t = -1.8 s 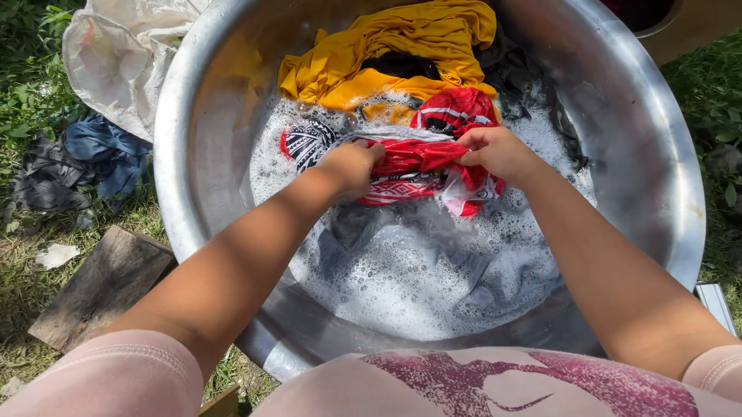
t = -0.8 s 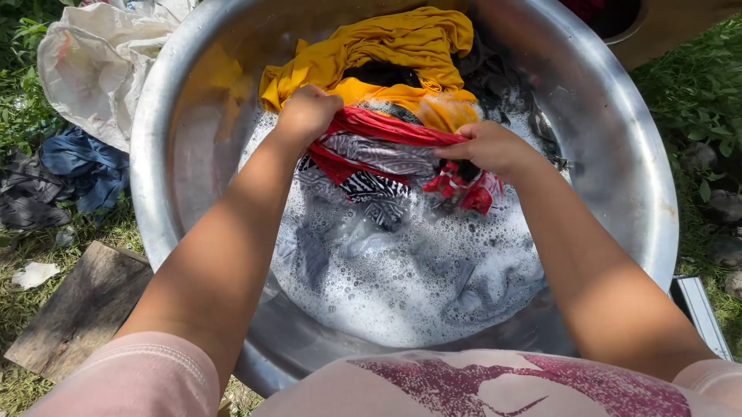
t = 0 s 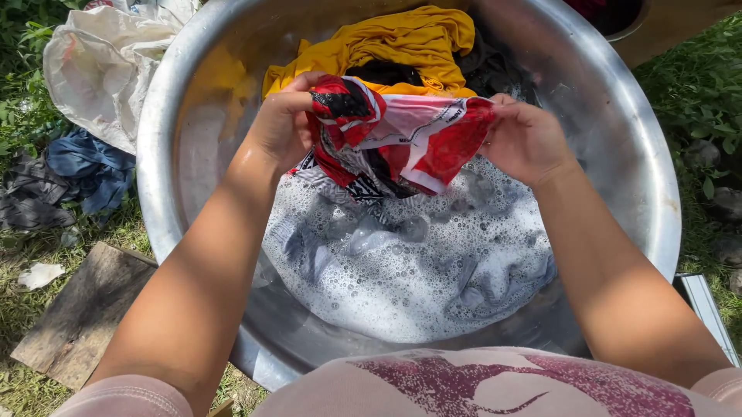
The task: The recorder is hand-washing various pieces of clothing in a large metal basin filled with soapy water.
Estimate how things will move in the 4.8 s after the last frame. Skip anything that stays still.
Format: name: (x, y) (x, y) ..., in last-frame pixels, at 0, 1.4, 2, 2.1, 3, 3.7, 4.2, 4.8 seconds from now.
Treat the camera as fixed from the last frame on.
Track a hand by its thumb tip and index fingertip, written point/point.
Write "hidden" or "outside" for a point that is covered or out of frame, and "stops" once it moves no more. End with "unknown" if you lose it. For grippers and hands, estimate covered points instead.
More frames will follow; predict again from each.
red, white and black patterned jersey: (394, 133) (413, 147) (419, 148) (419, 149) (435, 151) (429, 159) (425, 166) (452, 135)
left hand: (326, 98)/(335, 81) (356, 116)/(369, 125) (387, 217)/(391, 194) (386, 207)/(386, 188) (404, 169)/(410, 169) (393, 176)/(385, 188) (395, 226)/(393, 223) (419, 166)/(432, 174)
right hand: (487, 119)/(484, 118) (433, 164)/(420, 165) (422, 180)/(427, 168) (411, 221)/(413, 193) (464, 118)/(448, 123) (467, 176)/(461, 177) (427, 227)/(430, 213) (407, 152)/(420, 173)

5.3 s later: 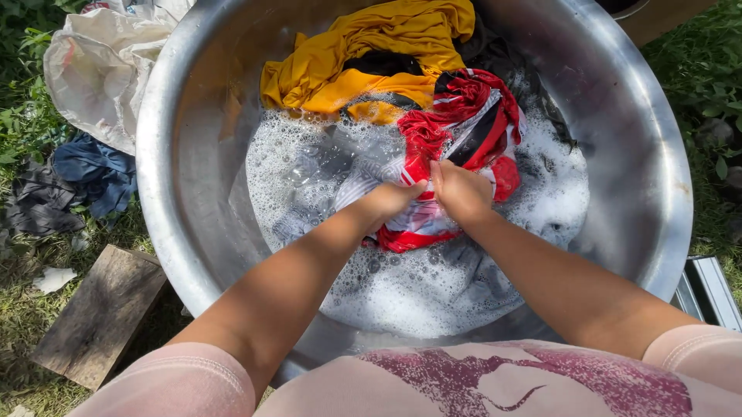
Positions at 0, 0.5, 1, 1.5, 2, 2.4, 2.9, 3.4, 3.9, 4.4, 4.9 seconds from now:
red, white and black patterned jersey: (441, 148) (448, 125) (435, 142) (432, 154) (466, 142) (450, 149) (437, 149) (428, 184) (457, 156) (428, 162) (460, 156)
left hand: (423, 181)/(421, 200) (424, 153)/(428, 165) (403, 172)/(405, 173) (378, 198)/(378, 186) (398, 139)/(418, 145) (397, 154)/(410, 163) (389, 172)/(404, 182) (398, 192)/(405, 180) (393, 170)/(400, 180) (381, 179)/(381, 189) (405, 145)/(415, 152)
right hand: (436, 163)/(447, 178) (402, 142)/(432, 167) (387, 190)/(398, 161) (402, 198)/(408, 199) (395, 113)/(409, 142) (378, 150)/(386, 167) (361, 163)/(371, 183) (403, 176)/(416, 179) (398, 137)/(415, 155) (407, 198)/(419, 188) (397, 127)/(402, 155)

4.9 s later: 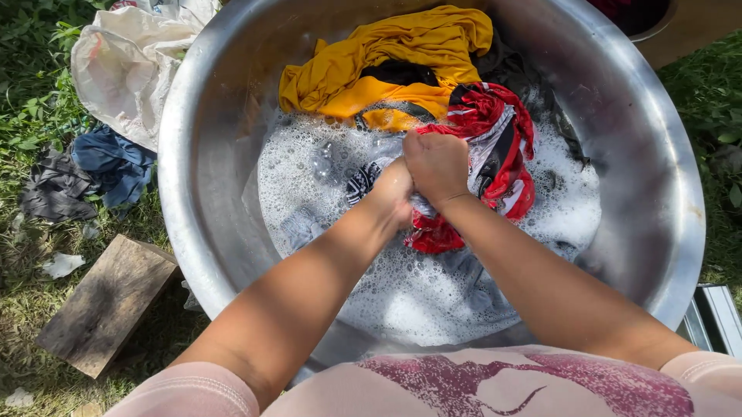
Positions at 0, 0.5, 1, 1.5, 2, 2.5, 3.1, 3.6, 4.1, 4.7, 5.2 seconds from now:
red, white and black patterned jersey: (475, 162) (478, 153) (464, 162) (450, 180) (439, 185) (418, 179) (452, 164) (463, 156) (435, 176) (436, 168) (433, 151)
left hand: (421, 150)/(430, 156) (423, 161)/(431, 171) (414, 180)/(423, 188) (445, 144)/(455, 154) (403, 174)/(410, 163) (352, 192)/(342, 187) (379, 179)/(372, 187) (415, 146)/(421, 153) (377, 188)/(402, 162) (393, 133)/(409, 103) (347, 97)/(351, 95)
right hand: (415, 131)/(418, 158) (424, 142)/(427, 165) (401, 167)/(410, 179) (442, 132)/(447, 140) (415, 170)/(411, 152) (467, 148)/(468, 151) (407, 177)/(418, 171) (403, 131)/(408, 140) (470, 157)/(448, 149) (460, 103)/(452, 66) (541, 65)/(522, 48)

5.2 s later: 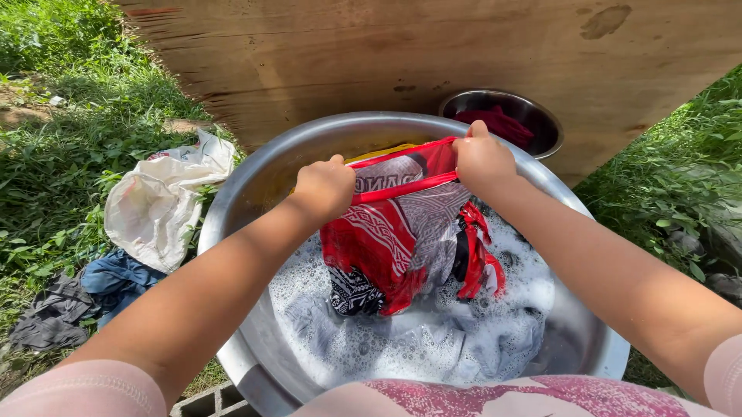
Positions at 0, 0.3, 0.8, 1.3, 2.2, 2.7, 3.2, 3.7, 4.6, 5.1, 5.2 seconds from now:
red, white and black patterned jersey: (400, 226) (402, 215) (412, 221) (400, 241) (407, 153) (407, 248) (396, 243) (414, 159) (392, 201) (387, 168) (384, 157)
left hand: (334, 192)/(336, 190) (331, 193)/(338, 163) (357, 205)/(374, 211) (329, 230)/(348, 216) (352, 111)/(360, 118) (363, 270)/(359, 274) (381, 216)/(389, 209) (404, 167)/(430, 179) (403, 141)/(401, 124) (419, 89)/(416, 50) (404, 81)/(403, 48)
right hand: (465, 164)/(452, 155) (475, 171)/(466, 148) (488, 143)/(474, 144) (464, 225)/(443, 189) (474, 61)/(462, 42) (427, 273)/(424, 256) (403, 226)/(394, 203) (453, 29)/(449, 31) (419, 228)/(418, 236) (375, 144)/(380, 112) (371, 129)/(379, 90)

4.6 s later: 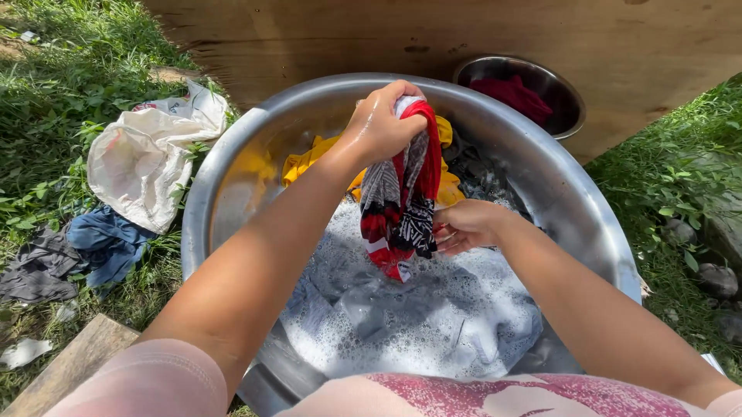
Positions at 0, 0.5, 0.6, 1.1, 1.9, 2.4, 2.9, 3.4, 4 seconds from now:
red, white and black patterned jersey: (403, 185) (403, 149) (401, 136) (392, 124) (372, 120) (393, 139) (402, 127) (394, 115) (402, 86)
left hand: (422, 119)/(420, 99) (449, 57)/(449, 8) (432, 46)/(435, 4) (394, 58)/(402, 5) (415, 52)/(417, 37) (432, 67)/(400, 54) (426, 39)/(413, 36) (416, 58)/(417, 50) (400, 138)/(359, 116)
right hand: (430, 214)/(427, 222) (391, 121)/(399, 83) (388, 103)/(399, 57) (395, 77)/(394, 39) (348, 114)/(408, 30) (397, 62)/(423, 43) (396, 76)/(407, 44) (392, 66)/(391, 47) (408, 33)/(419, 26)

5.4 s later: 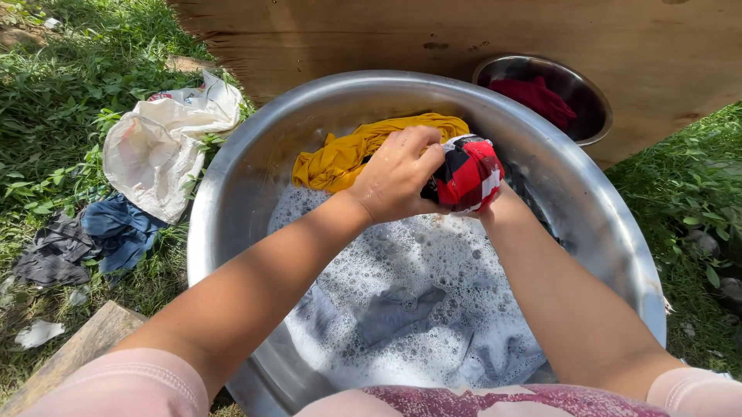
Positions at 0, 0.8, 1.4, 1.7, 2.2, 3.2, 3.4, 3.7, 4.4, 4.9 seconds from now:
red, white and black patterned jersey: (461, 174) (437, 137) (422, 166) (426, 190) (447, 202) (554, 193) (581, 143) (600, 101) (550, 111) (559, 113)
left hand: (447, 201)/(443, 153) (416, 108)/(404, 114) (391, 149)/(418, 150) (423, 149)/(447, 153) (477, 167)/(475, 179) (543, 139)/(550, 161) (514, 137)/(526, 157) (482, 185)/(491, 197) (452, 217)/(453, 232) (412, 280)/(412, 229)
right hand: (456, 139)/(431, 133) (454, 117)/(458, 114) (422, 162)/(429, 128) (409, 204)/(410, 183) (438, 251)/(421, 236) (591, 184)/(572, 184) (626, 141)/(613, 134) (630, 95)/(624, 88) (571, 126)/(573, 136) (466, 280)/(451, 251)

